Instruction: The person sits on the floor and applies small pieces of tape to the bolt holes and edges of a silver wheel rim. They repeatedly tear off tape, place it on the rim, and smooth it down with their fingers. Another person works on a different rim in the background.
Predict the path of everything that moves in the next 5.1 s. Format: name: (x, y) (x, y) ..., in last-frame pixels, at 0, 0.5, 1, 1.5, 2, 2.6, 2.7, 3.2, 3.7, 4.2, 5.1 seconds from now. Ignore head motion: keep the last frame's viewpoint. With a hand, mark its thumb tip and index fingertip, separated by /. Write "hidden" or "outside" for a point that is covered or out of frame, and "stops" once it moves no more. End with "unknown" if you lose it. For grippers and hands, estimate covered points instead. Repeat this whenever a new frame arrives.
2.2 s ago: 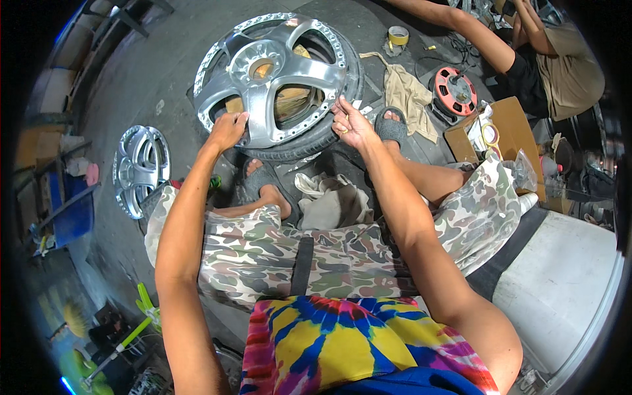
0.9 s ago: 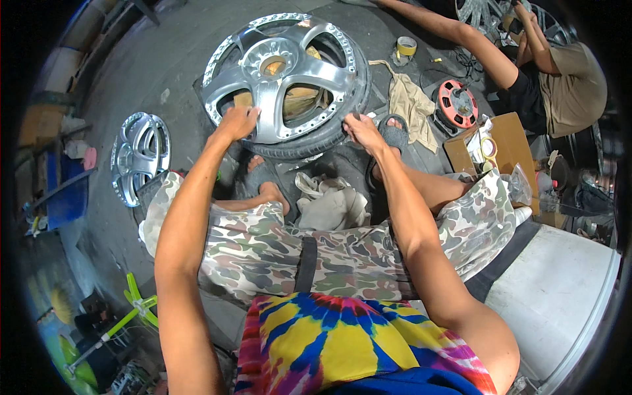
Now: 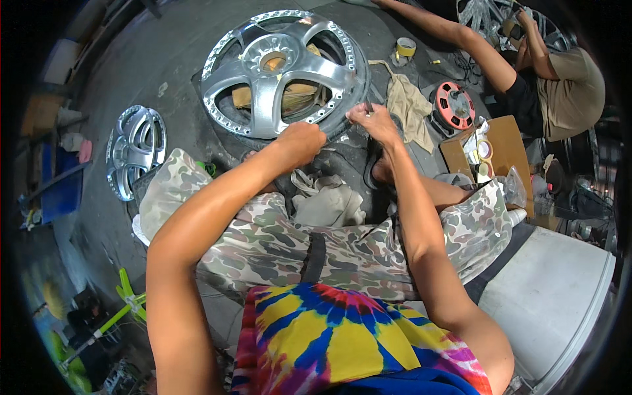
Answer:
yellow-handled utility knife: (369, 109) (346, 110) (333, 122) (356, 112) (336, 122) (366, 105) (364, 105) (362, 107) hidden hidden (340, 127)
long crumpled bunch of yellowish tape: hidden (263, 83) (237, 69) (206, 54) (246, 76) (282, 99) (274, 95) (173, 37) (164, 91) (172, 86) (220, 88)
left hand: (316, 152)/(308, 149) (277, 93)/(259, 91) (309, 140)/(309, 134) (243, 54)/(226, 76) (276, 134)/(267, 129) (281, 103)/(279, 101) (276, 98)/(272, 100) (134, 40)/(150, 27) (135, 26)/(139, 56) (160, 23)/(171, 42) (212, 42)/(222, 34)
right hand: (345, 116)/(348, 116) (334, 115)/(340, 115) (322, 140)/(324, 142) (334, 121)/(342, 127) (314, 126)/(319, 132) (345, 102)/(345, 113) (345, 102)/(344, 112) (345, 103)/(341, 112) (344, 109)/(332, 114) (340, 112)/(333, 114) (325, 126)/(326, 135)

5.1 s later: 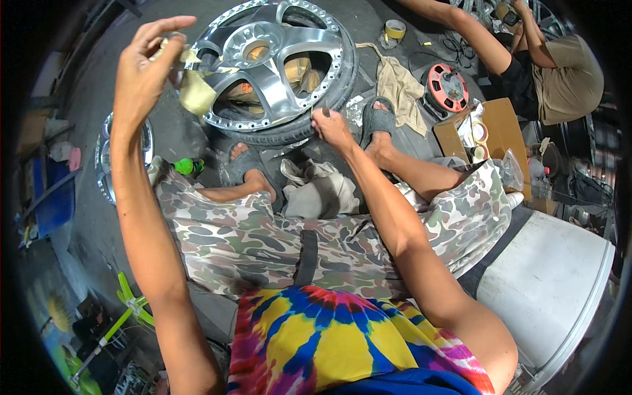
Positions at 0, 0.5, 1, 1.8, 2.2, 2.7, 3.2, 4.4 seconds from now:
yellow-handled utility knife: (327, 114) (308, 125) (340, 103) (383, 68) (368, 84) (347, 106) hidden (358, 93)
long crumpled bunch of yellowish tape: (194, 84) (287, 142) (225, 165) (130, 127) (168, 114) (238, 109) (256, 149) (154, 129)
left hand: (181, 37)/(192, 27) (278, 138)/(290, 126) (229, 147)/(229, 143) (84, 115)/(89, 106) (142, 70)/(157, 75) (229, 127)/(224, 122) (272, 122)/(267, 120) (158, 105)/(154, 112)
right hand: (311, 113)/(313, 122) (295, 138)/(304, 149) (324, 96)/(317, 113) (360, 63)/(367, 71) (335, 60)/(342, 64) (330, 112)/(329, 118) (361, 78)/(357, 87) (336, 94)/(338, 105)

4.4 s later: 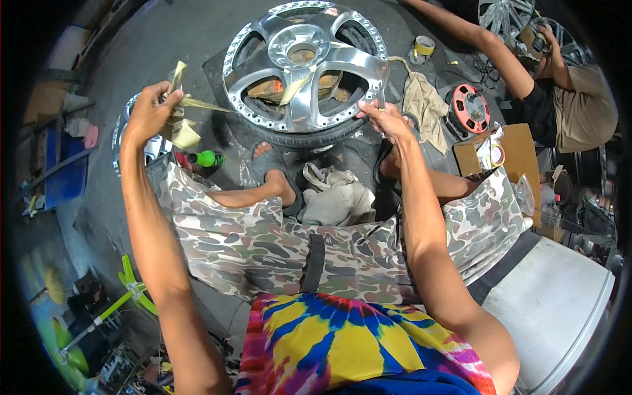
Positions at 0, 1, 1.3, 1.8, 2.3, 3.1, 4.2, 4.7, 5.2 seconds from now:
silver five-spoke wheel rim face: (303, 61) (279, 69) (281, 67) (273, 68) (282, 63) (297, 54) (259, 64) (276, 59) (283, 61)
yellow-handled utility knife: (381, 105) hidden hidden (403, 92) (407, 76) (396, 77) hidden hidden hidden
long crumpled bunch of yellowish tape: (181, 114) (124, 198) (226, 218) hidden hidden hidden hidden hidden hidden
short piece of yellowish tape: (296, 87) (296, 87) (296, 87) (296, 87) (296, 87) (291, 68) (160, 73) (158, 63) (160, 68)
left hand: (188, 91)/(183, 97) (112, 183)/(109, 182) (231, 230)/(219, 220) (230, 237)/(225, 241) (248, 82)/(230, 82) (271, 64)/(275, 60) (170, 41)/(177, 40) (213, 49)/(189, 42) (213, 55)/(190, 46)
right hand: (360, 104)/(361, 115) (369, 101)/(369, 113) (372, 101)/(369, 112) (380, 92)/(384, 101) (383, 68)/(385, 77) (374, 70)/(373, 73) (363, 33)/(363, 32) (336, 35)/(344, 28) (339, 38)/(340, 29)

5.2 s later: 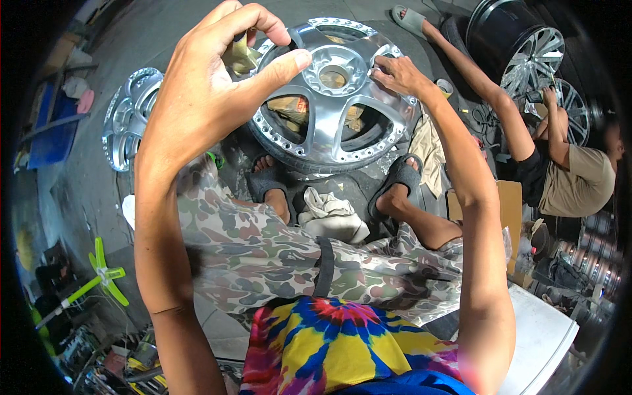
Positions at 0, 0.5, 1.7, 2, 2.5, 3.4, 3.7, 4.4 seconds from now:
yellow-handled utility knife: hidden hidden (409, 61) (403, 36) (469, 89) (503, 131) (486, 114) (438, 86)
short piece of yellowish tape: (240, 55) (244, 57) (275, 20) (340, 53) hidden hidden hidden hidden
left hand: (297, 65)/(272, 44) (299, 69)/(280, 50) (303, 46)/outside (340, 55)/(331, 36) (188, 224)/(193, 213) (229, 228)/(224, 224) (231, 206)/(221, 197) (232, 207)/(226, 211)
right hand: (374, 72)/(376, 63) (370, 74)/(377, 66) (399, 67)/(391, 68) (370, 57)/(341, 46) (493, 96)/(483, 88) (496, 131)/(495, 137) (476, 119)/(480, 125) (436, 91)/(442, 98)

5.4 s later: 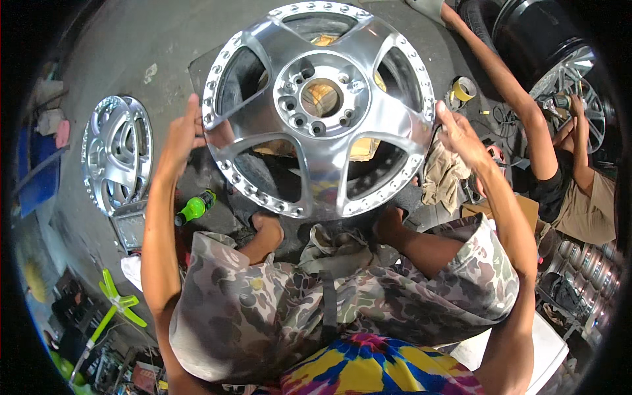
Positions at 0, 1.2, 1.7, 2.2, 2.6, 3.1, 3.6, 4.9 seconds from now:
silver five-spoke wheel rim face: (320, 103) (312, 103) (312, 104) (312, 104) (312, 105) (309, 105) (306, 107) (315, 108)
yellow-handled utility knife: hidden (378, 140) (374, 141) (371, 143) (360, 153) (348, 169) (316, 161) (418, 104)
left hand: (193, 96)/(214, 112) (363, 197)/(358, 184) (364, 197)/(346, 188) (359, 198)/(348, 187) (350, 199)/(338, 188) (332, 198)/(317, 190) (306, 193)/(295, 182) (290, 177)/(283, 174)
right hand: (439, 104)/(432, 120) (376, 142)/(375, 128) (371, 149)/(369, 129) (370, 151)/(367, 131) (362, 156)/(357, 134) (342, 159)/(341, 137) (312, 153)/(318, 133) (425, 90)/(413, 87)

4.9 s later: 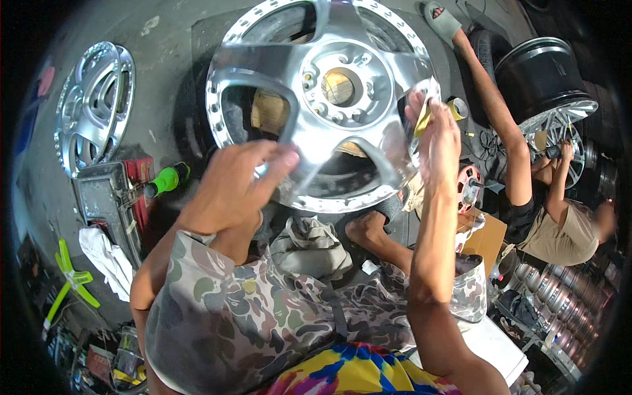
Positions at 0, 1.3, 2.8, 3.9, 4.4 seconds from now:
yellow-handled utility knife: (425, 114) (339, 159) (289, 115) (378, 157) (340, 167)
left hand: (292, 160)/(279, 156) (325, 191)/(298, 185) (278, 137)/(256, 138) (297, 175)/(277, 146) (326, 196)/(323, 169)
right hand: (435, 102)/(423, 96) (336, 146)/(339, 129) (295, 105)/(309, 96) (383, 139)/(380, 129) (337, 148)/(343, 133)

